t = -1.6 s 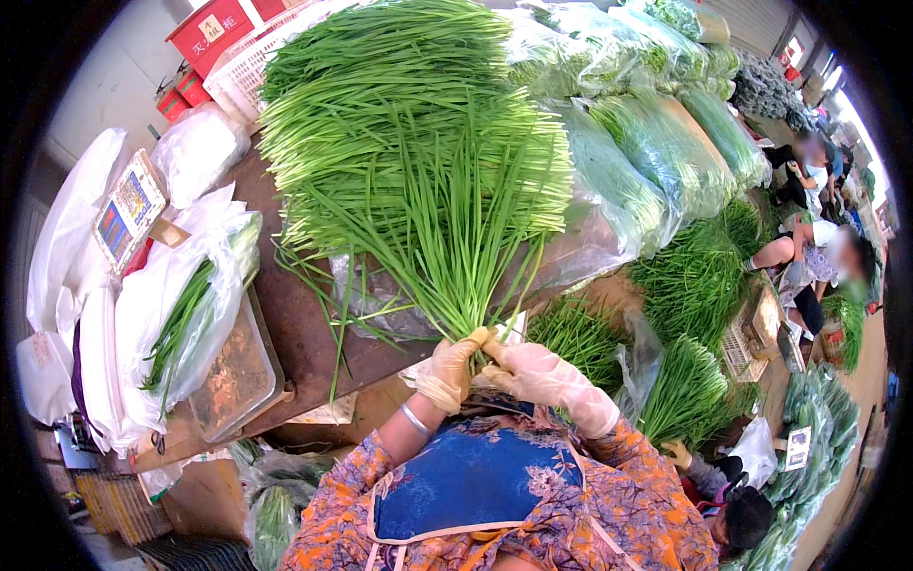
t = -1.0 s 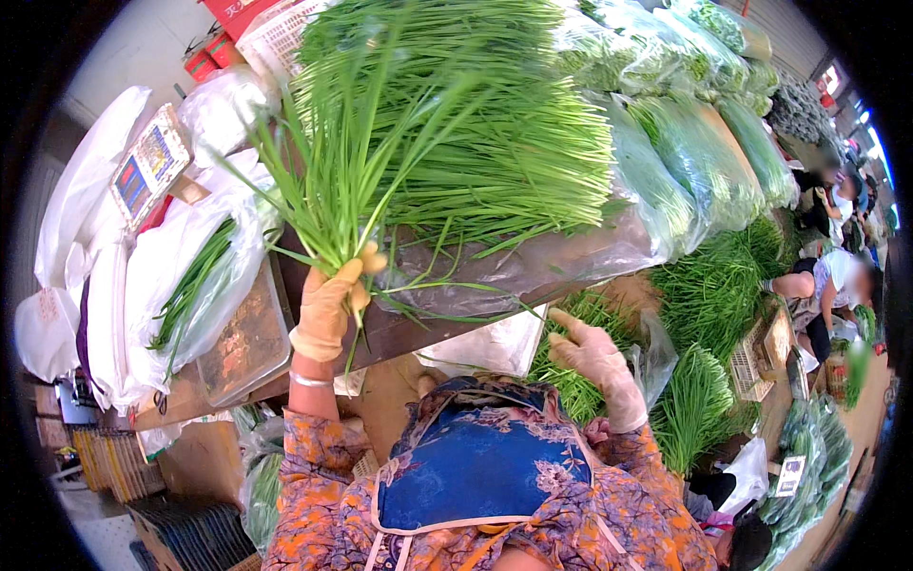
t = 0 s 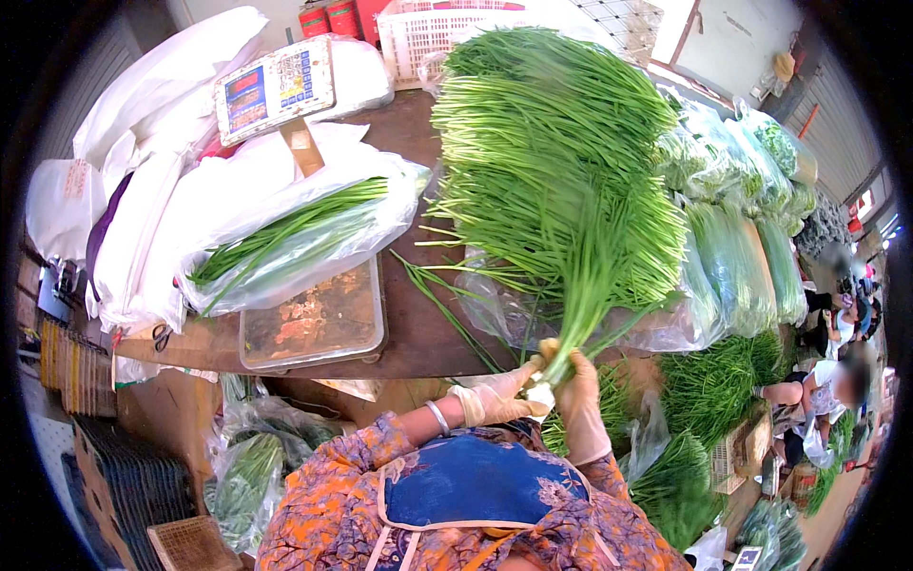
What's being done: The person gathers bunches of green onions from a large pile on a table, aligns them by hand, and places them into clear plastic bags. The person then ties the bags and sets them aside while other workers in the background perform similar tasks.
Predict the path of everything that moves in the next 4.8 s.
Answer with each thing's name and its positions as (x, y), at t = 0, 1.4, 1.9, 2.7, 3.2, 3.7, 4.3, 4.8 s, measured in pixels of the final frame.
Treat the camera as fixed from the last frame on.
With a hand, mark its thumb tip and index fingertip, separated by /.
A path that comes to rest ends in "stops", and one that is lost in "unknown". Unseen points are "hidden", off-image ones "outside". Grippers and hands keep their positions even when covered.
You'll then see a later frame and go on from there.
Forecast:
large bunch of green onions: (588, 285) (654, 295) (614, 329) (623, 343) (632, 337) (633, 339) (677, 261) (564, 290)
small bunch of green onions: hidden hidden hidden (518, 259) (512, 180) (579, 227) (550, 289) hidden
left hand: (545, 410)/(540, 353) (557, 405)/(567, 350) (575, 399)/(572, 404) (444, 261)/(455, 224) (408, 133)/(423, 120) (547, 295)/(549, 304) (535, 353)/(553, 366) (529, 383)/(527, 376)
right hand: (573, 349)/(560, 342) (644, 332)/(622, 314) (592, 364)/(580, 346) (597, 384)/(588, 371) (613, 378)/(599, 365) (616, 375)/(604, 364) (607, 309)/(602, 282) (542, 343)/(539, 344)

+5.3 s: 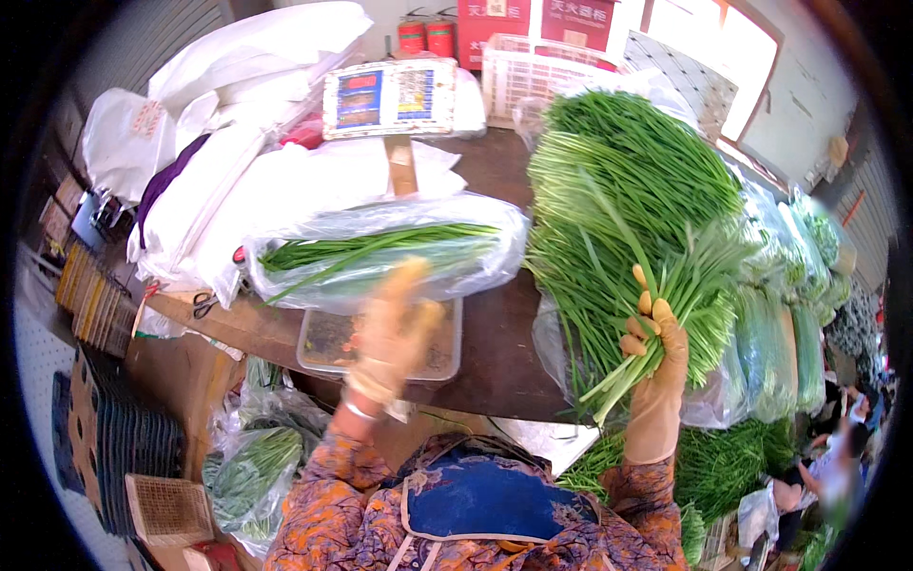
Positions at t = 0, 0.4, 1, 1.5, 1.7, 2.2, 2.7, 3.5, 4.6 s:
large bunch of green onions: (671, 293) (319, 170) (398, 247) (406, 251) stops
clear plastic bag of green onions: (385, 253) (428, 253) (390, 255) (407, 258) (415, 252) stops
glass jar mug: hidden (247, 260) (247, 260) (247, 260) (248, 267) hidden hidden hidden (645, 529)
red and black jar lid: hidden (239, 250) (239, 250) (239, 250) (240, 253) (228, 258) (309, 227) (678, 563) hidden
left hand: (441, 317)/(427, 276) (283, 262)/(257, 254) (222, 284)/(223, 272) (252, 291)/(236, 290) (264, 279)/(243, 279) (240, 276)/(241, 272) (297, 278)/(303, 262) (584, 497)/(603, 475) (596, 527)/(605, 511)
right hand: (663, 306)/(647, 282) (363, 290)/(346, 242) (495, 235)/(499, 224) (469, 291)/(452, 262) (453, 307)/(439, 282) (509, 350)/(507, 329) (489, 362)/(494, 315) (626, 534)/(623, 514) (619, 547)/(638, 503)

